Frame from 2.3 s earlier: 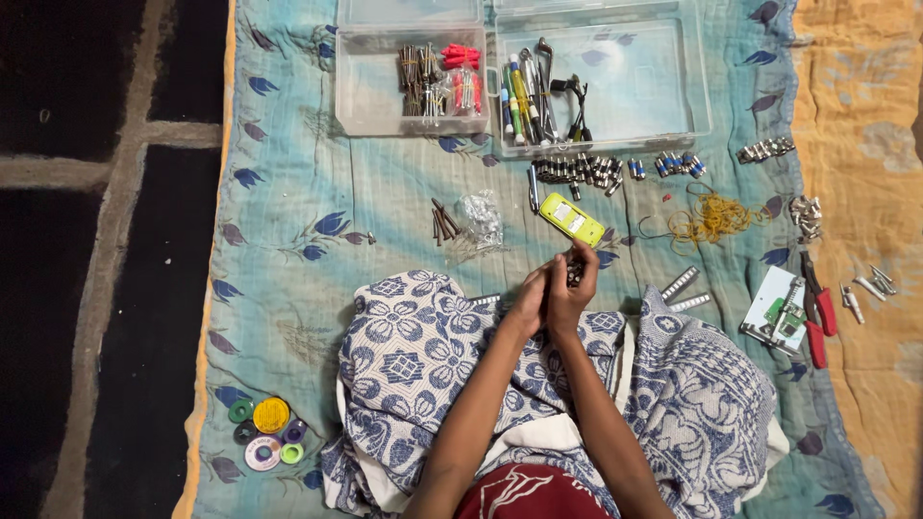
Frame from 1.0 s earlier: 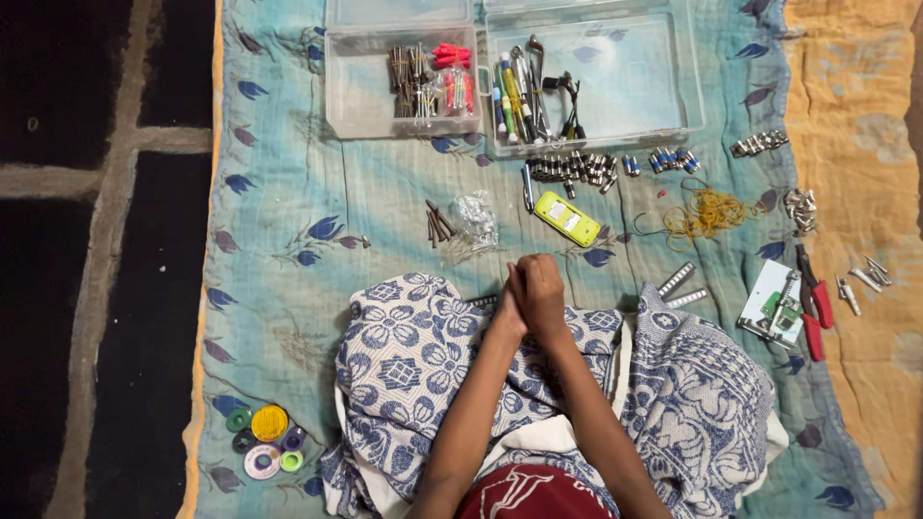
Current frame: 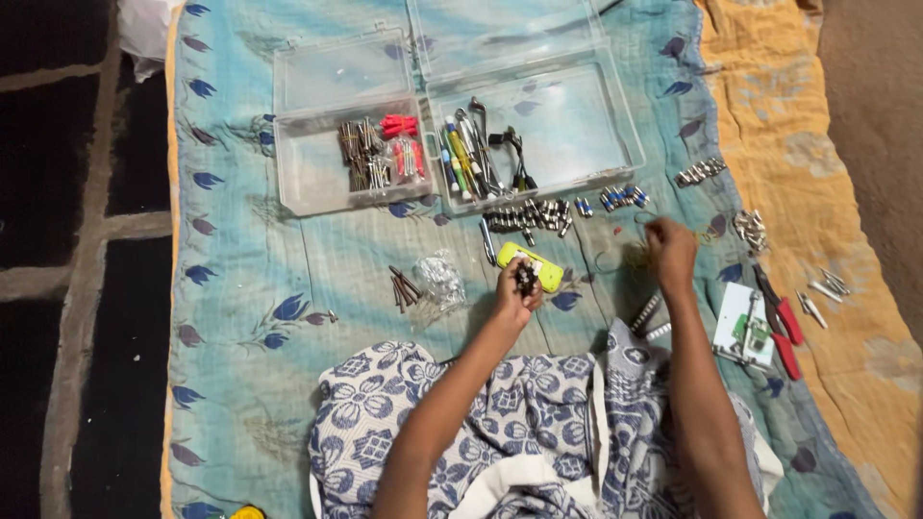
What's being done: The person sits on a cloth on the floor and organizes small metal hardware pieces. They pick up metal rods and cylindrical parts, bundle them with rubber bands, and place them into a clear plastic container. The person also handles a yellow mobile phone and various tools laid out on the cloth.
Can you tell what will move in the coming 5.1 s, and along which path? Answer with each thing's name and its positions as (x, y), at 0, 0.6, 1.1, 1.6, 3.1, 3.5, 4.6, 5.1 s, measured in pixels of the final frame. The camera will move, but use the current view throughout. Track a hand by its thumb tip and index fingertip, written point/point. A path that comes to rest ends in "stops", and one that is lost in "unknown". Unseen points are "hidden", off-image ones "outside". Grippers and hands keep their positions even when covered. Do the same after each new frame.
bundle of long metal nails: (525, 277) (514, 271) (500, 267) (494, 267) (523, 269) (521, 268) (488, 263) (464, 260)
yellow rubber band: hidden hidden (551, 247) (512, 258) (512, 258) (506, 256) (491, 264) (464, 266)
left hand: (523, 257)/(528, 281) (506, 254)/(520, 273) (488, 253)/(506, 267) (484, 254)/(497, 259) (508, 251)/(519, 256) (511, 247)/(521, 257) (483, 241)/(487, 255) (455, 249)/(471, 262)
right hand: (651, 230)/(651, 224) (646, 214)/(652, 214) (555, 238)/(555, 236) (506, 270)/(522, 210) (500, 275)/(510, 222) (489, 273)/(514, 227) (510, 273)/(500, 246) (488, 325)/(468, 329)

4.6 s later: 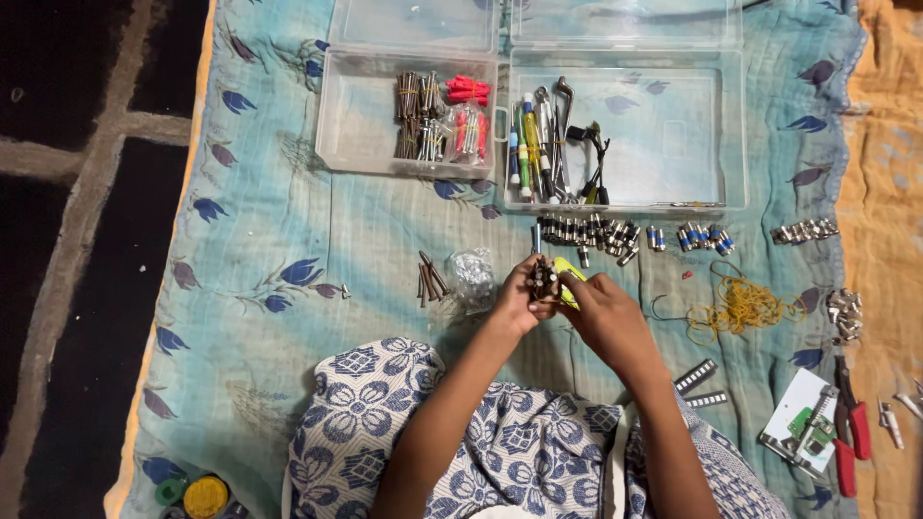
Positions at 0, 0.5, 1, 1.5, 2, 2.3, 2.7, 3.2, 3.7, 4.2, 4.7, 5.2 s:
bundle of long metal nails: (542, 283) (511, 265) (468, 253) (503, 272) (551, 293) (561, 298) (572, 299) (576, 325) (560, 299) (506, 274) (527, 283) (552, 306)
yellow rubber band: (549, 293) (514, 279) (516, 277) (519, 273) (555, 288) (564, 294) (571, 290) (572, 316) (570, 301) (517, 285) (535, 292) (563, 309)
left hand: (543, 255)/(544, 274) (504, 248)/(520, 269) (459, 238)/(476, 253) (483, 243)/(498, 259) (522, 260)/(536, 283) (535, 263)/(544, 287) (557, 269)/(554, 289) (568, 281)/(572, 304) (556, 274)/(561, 296) (497, 258)/(516, 274) (523, 264)/(539, 284) (552, 274)/(554, 294)
right hand: (569, 310)/(566, 275) (530, 369)/(507, 367) (560, 333)/(551, 280) (562, 332)/(559, 248) (527, 322)/(566, 263) (524, 316)/(569, 267) (537, 313)/(573, 266) (625, 302)/(580, 265) (651, 289)/(649, 268) (564, 323)/(610, 239) (568, 289)/(563, 279) (567, 311)/(564, 305)

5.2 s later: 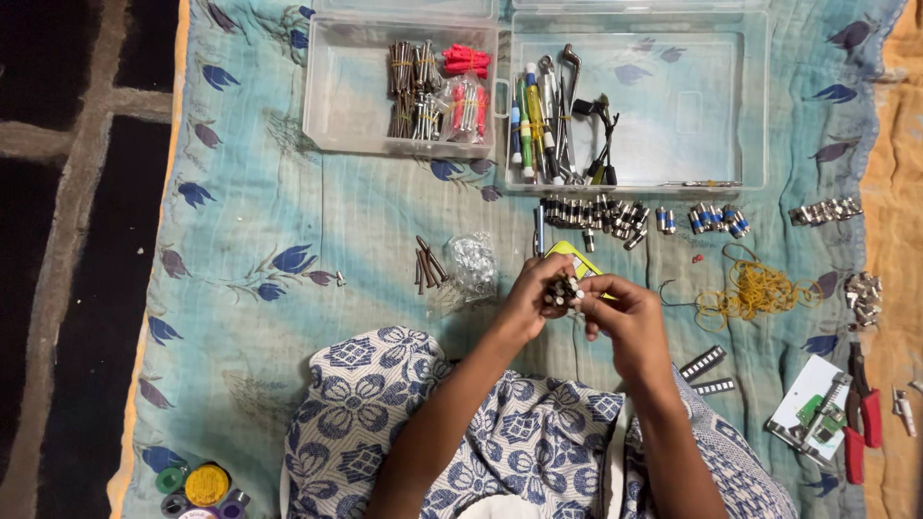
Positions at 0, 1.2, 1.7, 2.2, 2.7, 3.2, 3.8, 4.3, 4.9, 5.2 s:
bundle of long metal nails: (562, 291) (503, 254) (556, 281) (577, 297) (596, 316) (577, 283) (566, 281) (591, 300) (578, 290) (560, 280)
yellow rubber band: (574, 296) (521, 284) (562, 286) (578, 301) (592, 316) hidden hidden (591, 304) (571, 290) (556, 293)
left hand: (564, 257)/(565, 278) (508, 235)/(526, 250) (539, 239)/(540, 269) (576, 258)/(573, 279) (594, 272)/(588, 298) (560, 250)/(561, 276) (555, 261)/(556, 289) (583, 271)/(579, 288) (569, 264)/(576, 280) (552, 262)/(556, 277)
right hand: (579, 299)/(576, 291) (550, 336)/(532, 322) (571, 310)/(554, 297) (590, 290)/(602, 278) (602, 300)/(610, 298) (585, 288)/(596, 315) (586, 273)/(591, 288) (600, 286)/(621, 287) (587, 275)/(588, 283) (572, 280)/(573, 281)

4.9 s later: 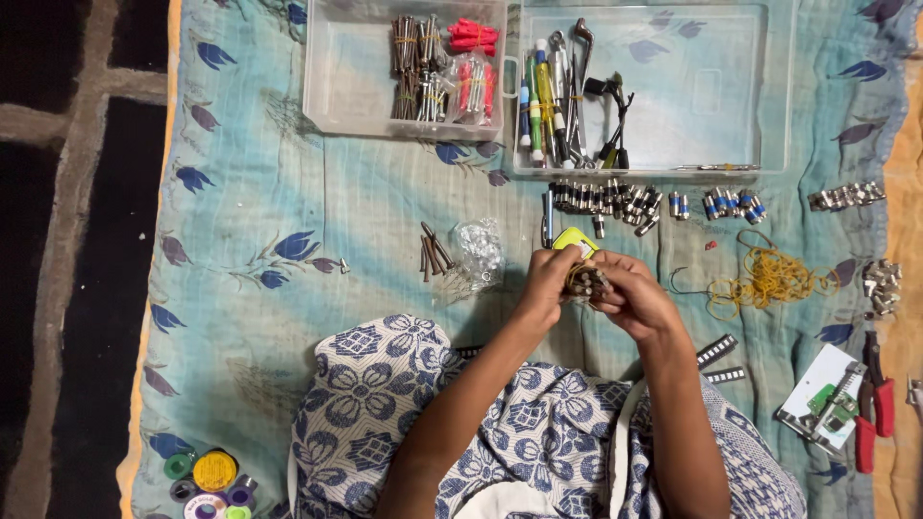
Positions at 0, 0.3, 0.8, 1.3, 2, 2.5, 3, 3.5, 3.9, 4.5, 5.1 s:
bundle of long metal nails: (586, 281) (563, 269) (563, 257) (580, 230) (422, 97) (414, 60) (401, 100) stops
yellow rubber band: (578, 277) (562, 279) (558, 262) hidden hidden hidden hidden hidden hidden hidden hidden
yellow mobile phone: (586, 257) (586, 257) (586, 257) (586, 257) (586, 257) (586, 257) (586, 257) (586, 257) (607, 342) (629, 347) (631, 353)
left hand: (577, 250)/(583, 266) (559, 246)/(563, 262) (541, 243)/(560, 249) (550, 232)/(567, 229) (407, 109)/(389, 97) (393, 52)/(380, 42) (473, 240)/(461, 240) (585, 309)/(577, 304) (564, 275)/(547, 274) (547, 282)/(530, 258) (645, 372)/(641, 365)
right hand: (595, 262)/(596, 271) (579, 266)/(580, 267) (569, 280)/(556, 242) (565, 253)/(562, 236) (419, 84)/(425, 68) (573, 110)/(571, 103) (668, 321)/(658, 314) (665, 331)/(676, 321) (616, 326)/(642, 311) (604, 339)/(635, 329) (647, 386)/(670, 352)

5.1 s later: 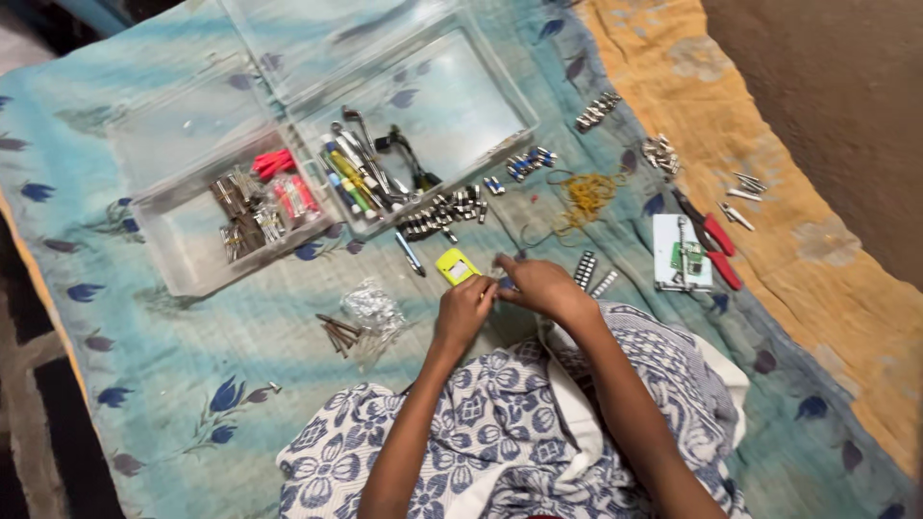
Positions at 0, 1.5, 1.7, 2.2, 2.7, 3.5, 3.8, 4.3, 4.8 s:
left hand: (494, 286)/(491, 284) (687, 271)/(670, 264) (677, 269)/(656, 261) (679, 269)/(676, 268) (684, 282)/(668, 280) (685, 283)/(667, 277) (703, 281)/(679, 270) (415, 237)/(414, 234) (382, 240)/(386, 230)
right hand: (499, 293)/(500, 262) (715, 264)/(726, 257) (717, 266)/(728, 261) (716, 265)/(724, 263) (715, 262)/(720, 262) (735, 270)/(729, 271) (708, 247)/(697, 248) (474, 198)/(472, 200) (394, 222)/(411, 187)

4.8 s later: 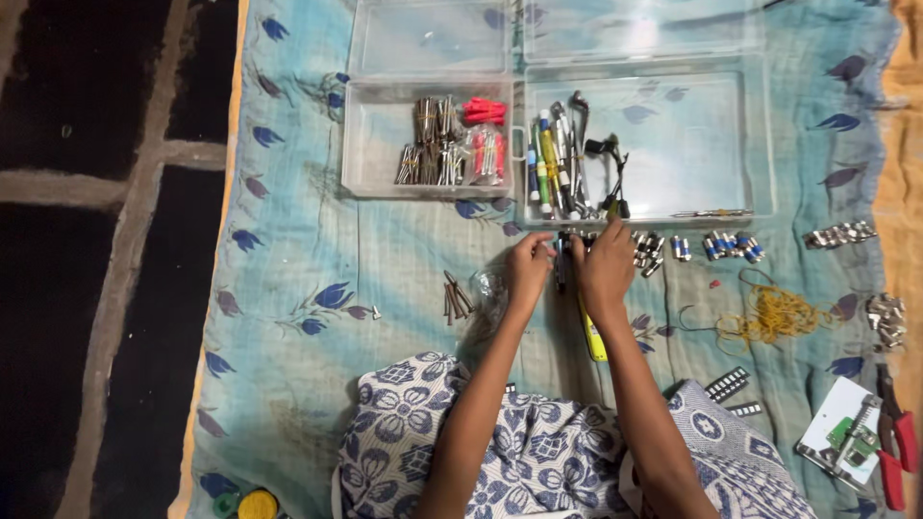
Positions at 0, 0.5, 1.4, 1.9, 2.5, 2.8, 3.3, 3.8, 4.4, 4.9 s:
handful of black and silver cylindrical connectors: hidden hidden (612, 236) (634, 288) (629, 306) (631, 297) (633, 311) (673, 297) stops
left hand: (543, 245)/(551, 238) (545, 241)/(553, 236) (553, 245)/(561, 240) (631, 324)/(632, 260) (631, 319)/(643, 285) (629, 320)/(641, 279) (635, 320)/(645, 283) (661, 268)/(646, 251) (626, 263)/(625, 265) (654, 285)/(636, 278)
right hand: (572, 239)/(613, 216) (566, 239)/(601, 239) (576, 236)/(590, 239) (643, 275)/(627, 279) (650, 294)/(639, 275) (634, 299)/(637, 267) (649, 296)/(637, 280) (708, 281)/(695, 272) stops

